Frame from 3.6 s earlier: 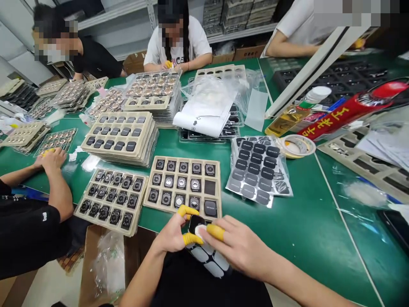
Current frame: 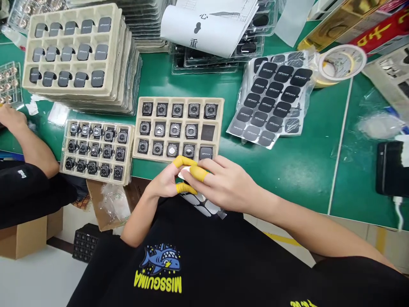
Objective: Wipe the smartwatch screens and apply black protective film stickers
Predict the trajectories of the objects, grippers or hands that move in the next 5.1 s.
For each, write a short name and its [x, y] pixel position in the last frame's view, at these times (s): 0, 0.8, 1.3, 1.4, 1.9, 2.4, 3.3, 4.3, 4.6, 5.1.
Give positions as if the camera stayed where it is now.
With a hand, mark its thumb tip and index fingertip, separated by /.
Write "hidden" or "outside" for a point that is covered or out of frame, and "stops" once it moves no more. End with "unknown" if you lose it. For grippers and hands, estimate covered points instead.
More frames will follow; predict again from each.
black smartwatch body: hidden hidden [178, 175] [185, 178] [197, 184] [190, 189] [193, 187] [178, 183] [180, 176] [193, 172]
small white wiping cloth: [185, 172] [185, 170] [300, 154] [309, 153] [296, 158] stops
mostly used sticker backing sheet: [204, 204] [209, 201] [213, 184] [219, 185] [224, 189] [218, 182] [221, 186] [207, 196] [207, 188] [205, 192]
black protective film sticker: hidden hidden [191, 163] [198, 164] [209, 169] [204, 161] [205, 174] [206, 183] [249, 167] [195, 171]
left hand: [195, 196]/[194, 167] [192, 192]/[191, 164] [184, 196]/[180, 165] [190, 200]/[187, 167] [200, 208]/[198, 173] [192, 214]/[192, 180] [195, 211]/[196, 176] [180, 203]/[180, 173] [183, 196]/[181, 166] [198, 190]/[195, 160]
right hand: [193, 177]/[184, 176] [193, 173]/[185, 170] [304, 159]/[299, 152] [311, 158]/[307, 155] [220, 183]/[215, 170] [211, 172]/[210, 174] [213, 172]/[210, 170] [215, 182]/[208, 185] [255, 171]/[257, 171] [203, 169]/[203, 175]

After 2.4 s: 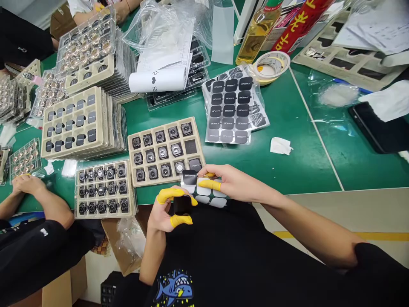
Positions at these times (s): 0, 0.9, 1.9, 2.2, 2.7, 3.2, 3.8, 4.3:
black smartwatch body: [182, 205] [187, 202] [172, 202] [174, 195] [186, 188] stops
mostly used sticker backing sheet: [206, 192] [210, 195] [199, 208] [199, 200] [201, 204] stops
black protective film sticker: [189, 177] [194, 187] [195, 196] [216, 173] [181, 188] stops
left hand: [190, 229]/[182, 196] [195, 226]/[186, 192] [177, 221]/[172, 192] [181, 213]/[173, 186] [194, 204]/[185, 176] stops
right hand: [197, 185]/[200, 186] [199, 184]/[197, 182] [203, 192]/[197, 197] [223, 175]/[222, 175] [187, 184]/[188, 190] stops

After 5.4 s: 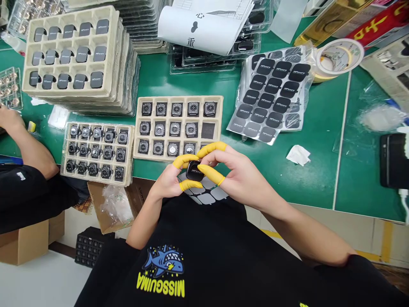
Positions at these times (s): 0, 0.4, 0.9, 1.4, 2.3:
right hand: [201, 167]/[202, 172] [200, 167]/[201, 172] [200, 167]/[201, 172] [192, 179]/[197, 165] [191, 163]/[198, 170]

